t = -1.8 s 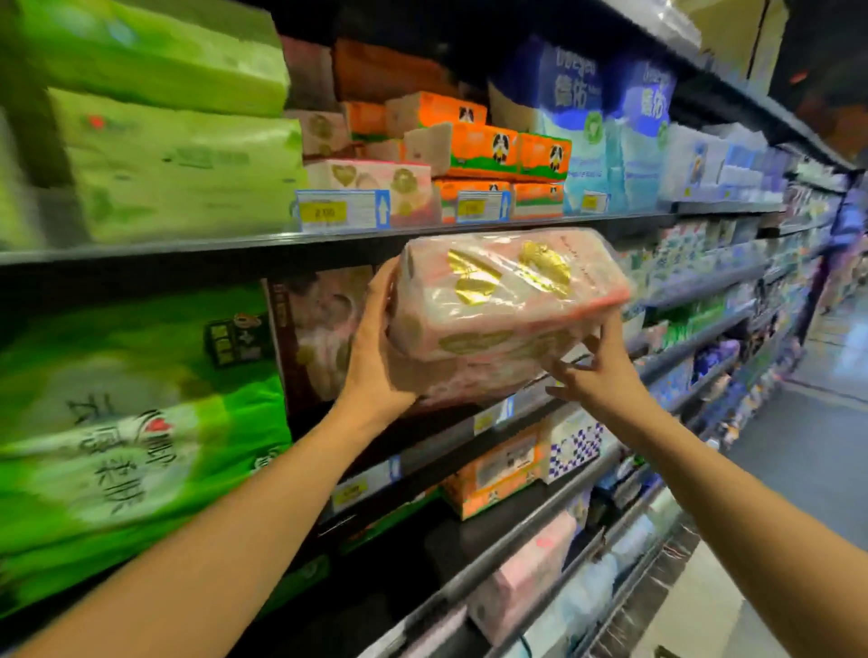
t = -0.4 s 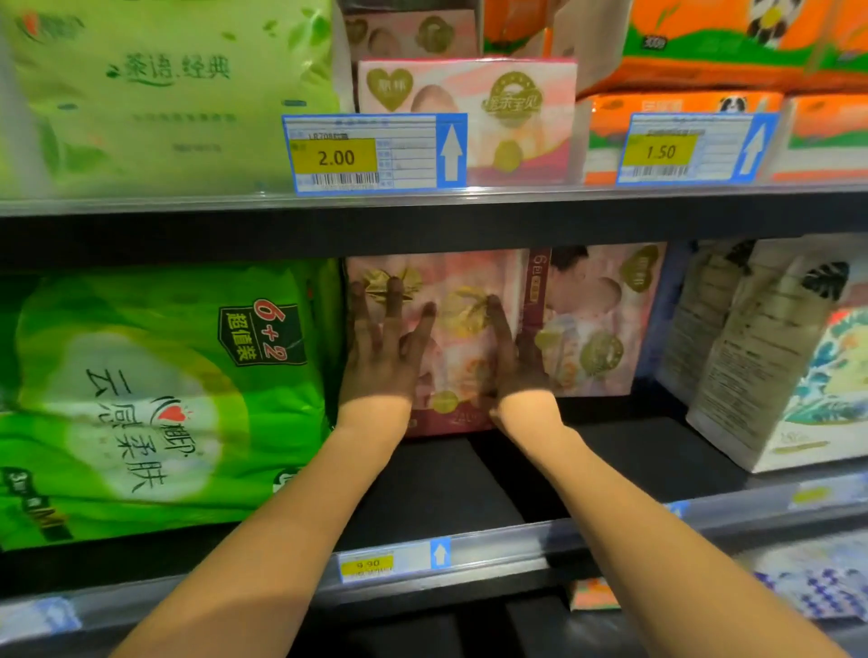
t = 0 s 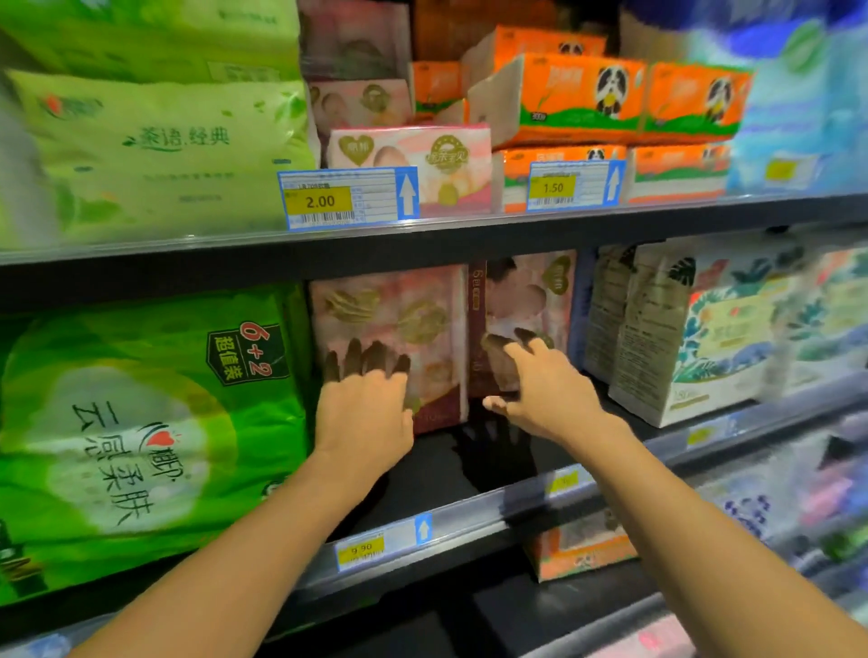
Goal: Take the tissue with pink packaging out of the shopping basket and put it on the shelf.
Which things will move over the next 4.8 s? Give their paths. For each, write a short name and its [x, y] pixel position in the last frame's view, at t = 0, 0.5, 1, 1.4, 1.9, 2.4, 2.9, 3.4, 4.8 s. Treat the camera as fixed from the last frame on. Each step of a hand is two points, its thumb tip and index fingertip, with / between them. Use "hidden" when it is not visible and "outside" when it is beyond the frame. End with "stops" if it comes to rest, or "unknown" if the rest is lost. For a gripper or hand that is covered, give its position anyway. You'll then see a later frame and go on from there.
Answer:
pink tissue pack with baby picture: hidden outside outside outside outside outside outside outside [672, 403]
left hand: [411, 406]/[398, 376] [590, 546]/[595, 487] outside outside outside outside outside outside [568, 484]/[532, 371]
right hand: [485, 400]/[505, 351] [791, 626]/[824, 528] outside outside outside outside outside outside outside

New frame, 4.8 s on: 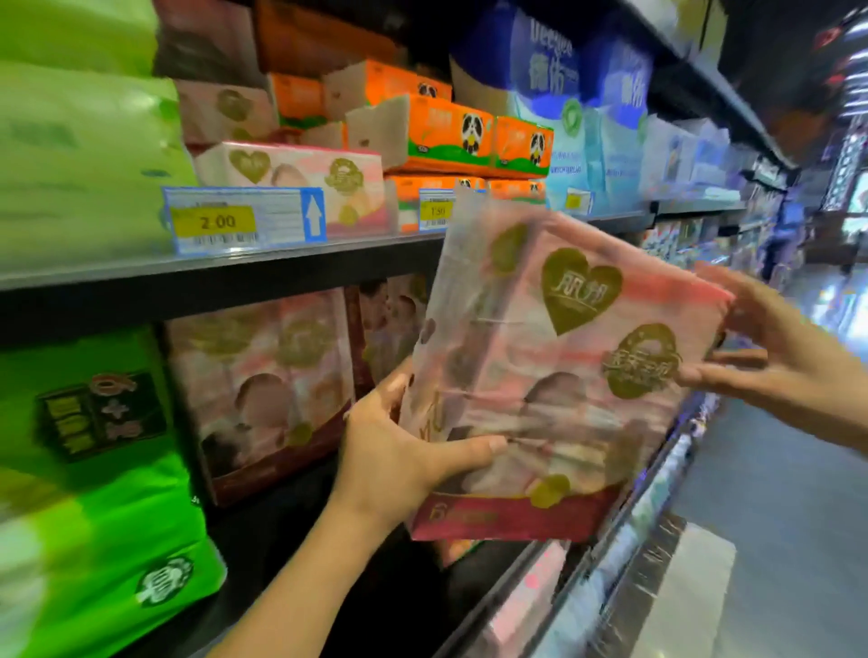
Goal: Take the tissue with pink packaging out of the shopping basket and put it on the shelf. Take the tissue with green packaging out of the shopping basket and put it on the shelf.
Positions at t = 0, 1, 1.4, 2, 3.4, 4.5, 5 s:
pink tissue pack with baby picture: [563, 380] [446, 357] [438, 354] [424, 342] hidden hidden hidden
left hand: [498, 464]/[445, 374] [417, 403]/[382, 406] [402, 428]/[398, 384] [381, 407]/[399, 347] outside outside unknown
right hand: [683, 390]/[690, 251] [474, 372]/[488, 344] [480, 387]/[469, 334] [470, 369]/[468, 358] outside outside unknown

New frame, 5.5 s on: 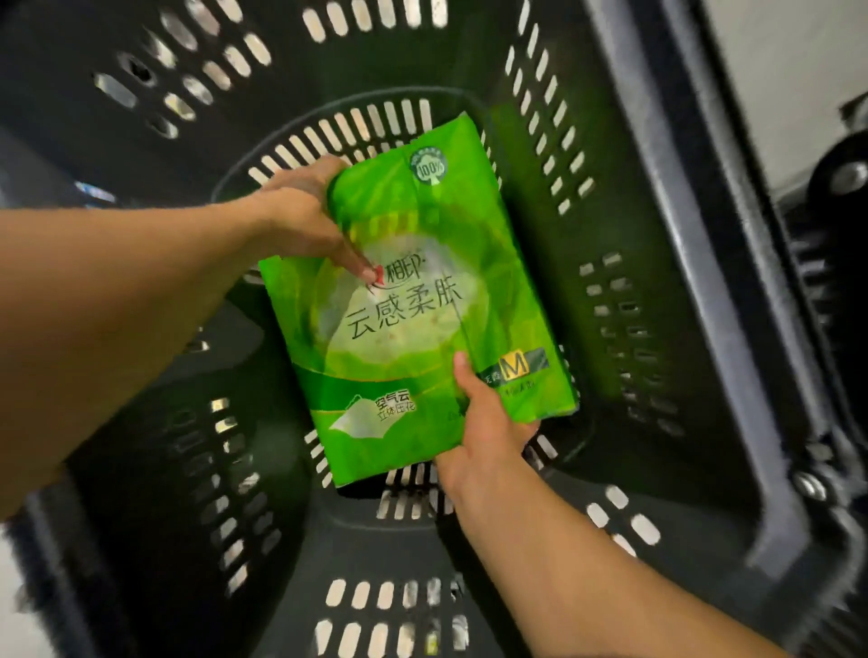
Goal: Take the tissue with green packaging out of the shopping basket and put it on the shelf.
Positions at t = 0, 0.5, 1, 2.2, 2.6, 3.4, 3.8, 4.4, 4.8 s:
green tissue pack: [411, 301] [227, 97] hidden hidden hidden hidden hidden hidden hidden
right hand: [442, 349]/[512, 383] [403, 248]/[659, 267] unknown

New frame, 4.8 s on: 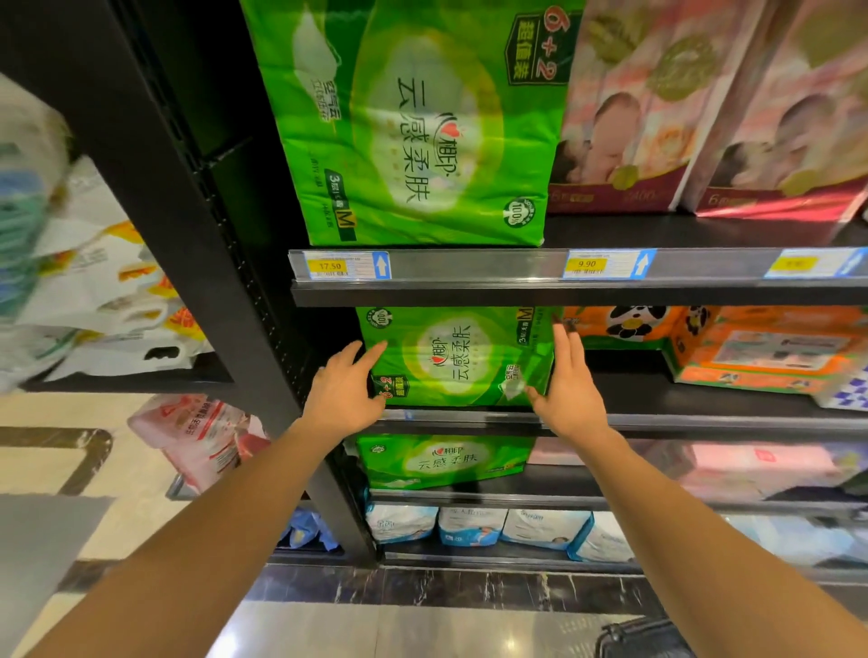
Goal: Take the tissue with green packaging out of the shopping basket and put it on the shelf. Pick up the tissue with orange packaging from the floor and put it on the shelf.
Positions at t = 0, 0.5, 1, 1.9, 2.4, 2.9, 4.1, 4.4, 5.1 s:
left hand: [381, 399]/[380, 339] [261, 454]/[258, 415] outside unknown
right hand: [525, 391]/[553, 327] [428, 416]/[428, 365] [113, 438]/[96, 370] outside unknown

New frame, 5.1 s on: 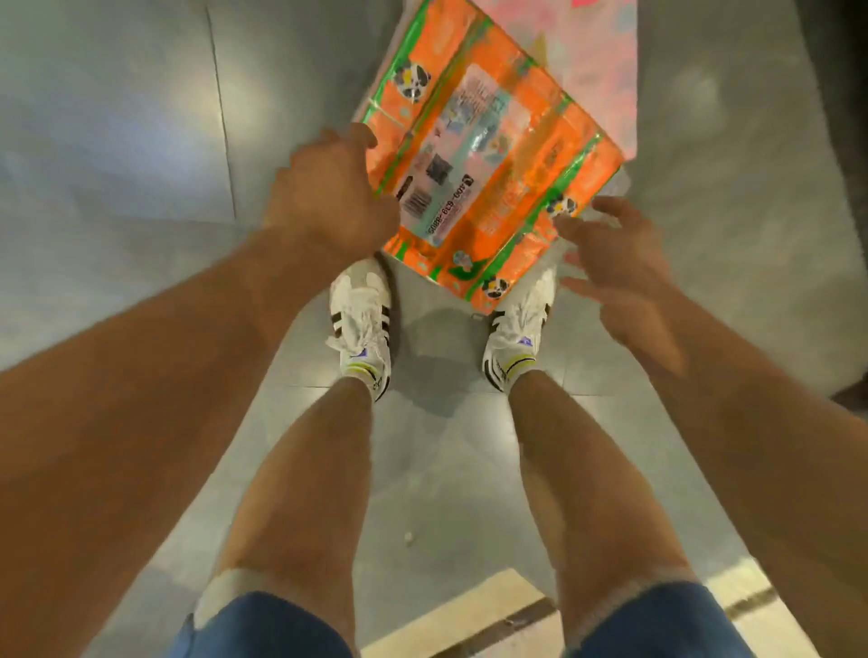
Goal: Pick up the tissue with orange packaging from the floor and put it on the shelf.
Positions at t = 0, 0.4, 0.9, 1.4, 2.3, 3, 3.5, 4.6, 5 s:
orange panda tissue pack: [481, 152] [477, 160] [474, 190] hidden hidden hidden hidden outside outside
left hand: [393, 200]/[371, 145] [403, 155]/[361, 121] [404, 260]/[371, 195] unknown
right hand: [551, 216]/[582, 202] [517, 188]/[556, 199] [537, 205]/[561, 197] unknown

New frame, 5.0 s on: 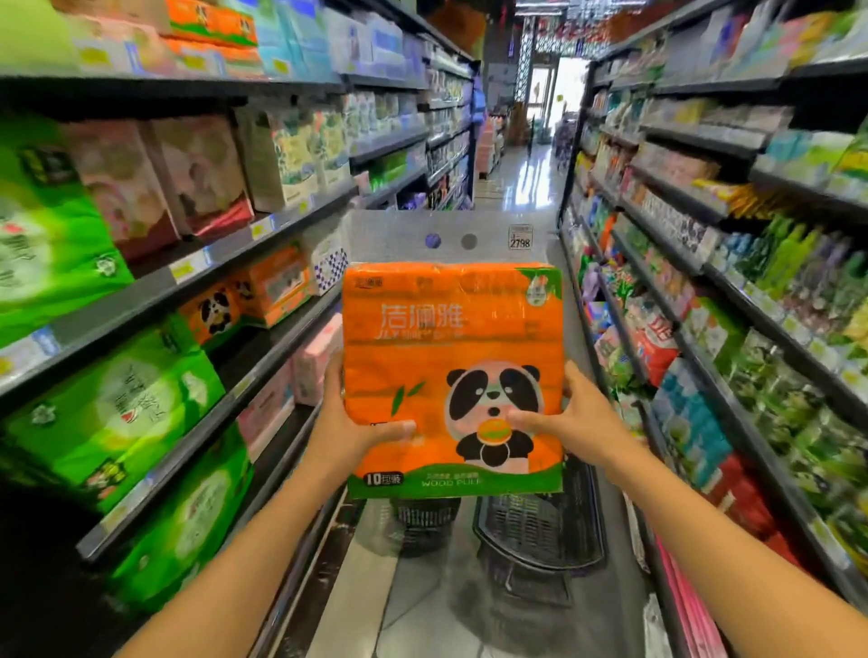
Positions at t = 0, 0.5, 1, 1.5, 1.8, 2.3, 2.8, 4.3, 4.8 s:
orange panda tissue pack: [453, 377] [398, 282] [321, 285] [294, 279] [277, 277] [263, 297] [249, 298] stops
left hand: [415, 425]/[355, 347] [373, 330]/[320, 289] [315, 326]/[250, 313] [287, 330]/[220, 325] [266, 327]/[223, 354] [235, 346]/[221, 353] [261, 341]/[224, 325] [147, 472]/[91, 460] [190, 429]/[146, 413]
right hand: [510, 414]/[531, 363] [430, 303]/[435, 270] [356, 306]/[350, 274] [319, 300]/[313, 271] [297, 297]/[293, 270] [276, 319]/[271, 298] [254, 314]/[258, 307] [239, 326]/[220, 309] [252, 315]/[235, 301]

